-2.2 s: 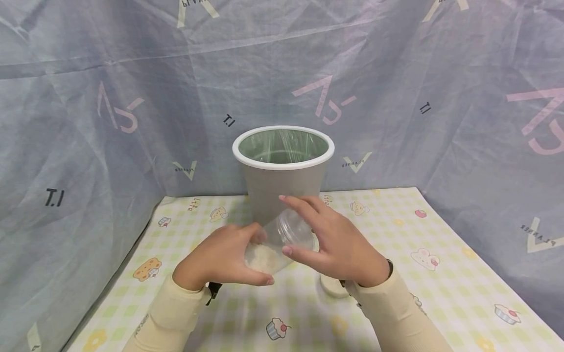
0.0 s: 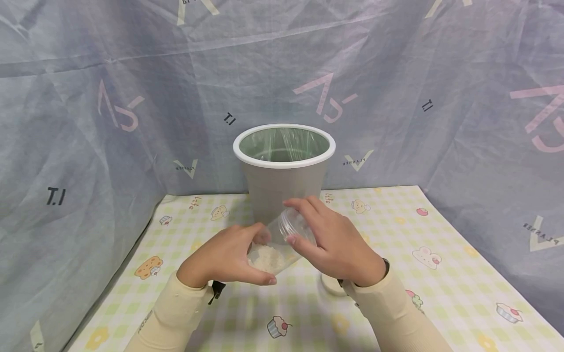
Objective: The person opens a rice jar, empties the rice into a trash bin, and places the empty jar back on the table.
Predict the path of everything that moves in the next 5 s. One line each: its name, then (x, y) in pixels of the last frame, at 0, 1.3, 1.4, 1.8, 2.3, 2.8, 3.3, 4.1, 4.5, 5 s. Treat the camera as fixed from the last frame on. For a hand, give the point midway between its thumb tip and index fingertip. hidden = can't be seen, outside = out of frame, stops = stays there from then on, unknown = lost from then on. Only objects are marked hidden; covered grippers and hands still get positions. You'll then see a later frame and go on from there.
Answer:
clear plastic rice jar: (274, 246) (272, 245) (273, 246) (271, 243) (267, 239) (260, 231) (252, 224) (244, 206) (232, 194) (222, 187)
clear round jar lid: (298, 227) (297, 226) (297, 226) (297, 225) (299, 223) (301, 223) (302, 223) (294, 229) (286, 238) (278, 252)
left hand: (271, 262) (270, 261) (269, 261) (269, 259) (265, 255) (260, 248) (252, 241) (247, 225) (239, 211) (231, 205)
right hand: (287, 220) (290, 222) (290, 222) (291, 221) (293, 219) (293, 219) (294, 218) (286, 227) (278, 237) (269, 253)

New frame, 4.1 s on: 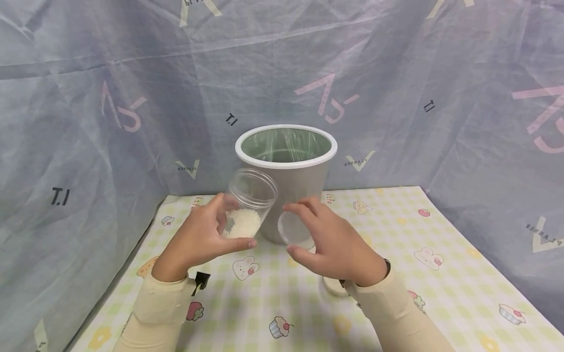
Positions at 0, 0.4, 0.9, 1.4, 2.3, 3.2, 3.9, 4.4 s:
clear plastic rice jar: (246, 206) (234, 194) (225, 188) stops
clear round jar lid: (296, 229) (287, 239) (280, 253) (277, 260) (271, 282) (277, 292) (277, 293) hidden
left hand: (249, 225) (241, 211) (234, 205) (232, 203) stops
right hand: (288, 228) (280, 237) (271, 253) (268, 260) (267, 285) (272, 300) (269, 301) (266, 299)

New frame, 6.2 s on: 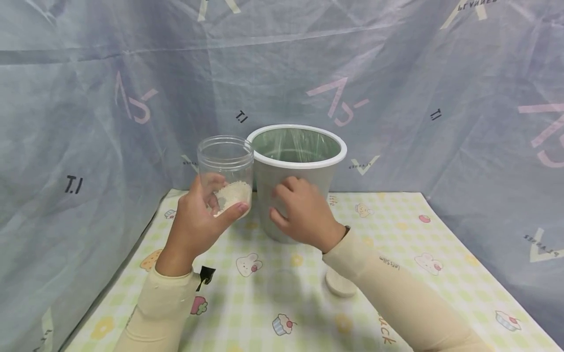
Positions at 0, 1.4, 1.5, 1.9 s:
clear plastic rice jar: (227, 178) (232, 180) (233, 181) (238, 182)
right hand: (276, 203) (308, 141) (313, 138) (320, 149)

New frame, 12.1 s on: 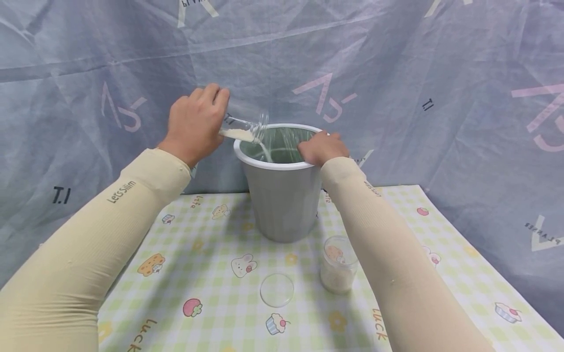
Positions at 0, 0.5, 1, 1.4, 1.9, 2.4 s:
clear plastic rice jar: (238, 120) (239, 118) (243, 116) (249, 117) (257, 131) (253, 124)
left hand: (219, 108) (218, 100) (222, 94) (234, 95) (257, 110) (253, 97)

